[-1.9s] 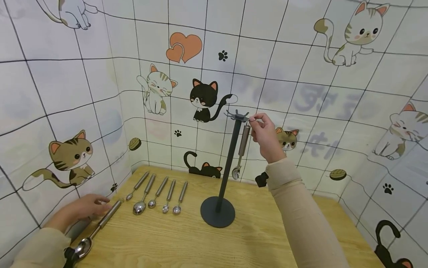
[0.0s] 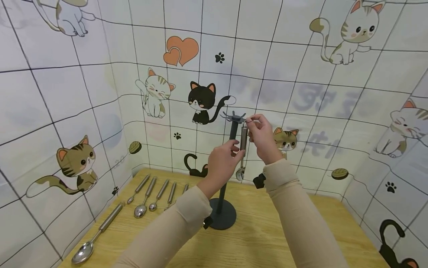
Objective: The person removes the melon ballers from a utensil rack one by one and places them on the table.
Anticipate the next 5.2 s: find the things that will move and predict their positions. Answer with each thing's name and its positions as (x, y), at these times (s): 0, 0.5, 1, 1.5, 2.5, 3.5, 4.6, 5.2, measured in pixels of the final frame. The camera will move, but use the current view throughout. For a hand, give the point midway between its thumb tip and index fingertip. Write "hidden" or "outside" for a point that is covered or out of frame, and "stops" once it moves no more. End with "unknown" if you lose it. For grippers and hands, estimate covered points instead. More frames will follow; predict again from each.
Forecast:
steel melon baller: (243, 153) (241, 152) (244, 155) (234, 162) (213, 174) (199, 187) (196, 198) (196, 203)
left hand: (245, 147) (247, 145) (252, 146) (241, 150) (218, 161) (204, 174) (202, 182) (202, 187)

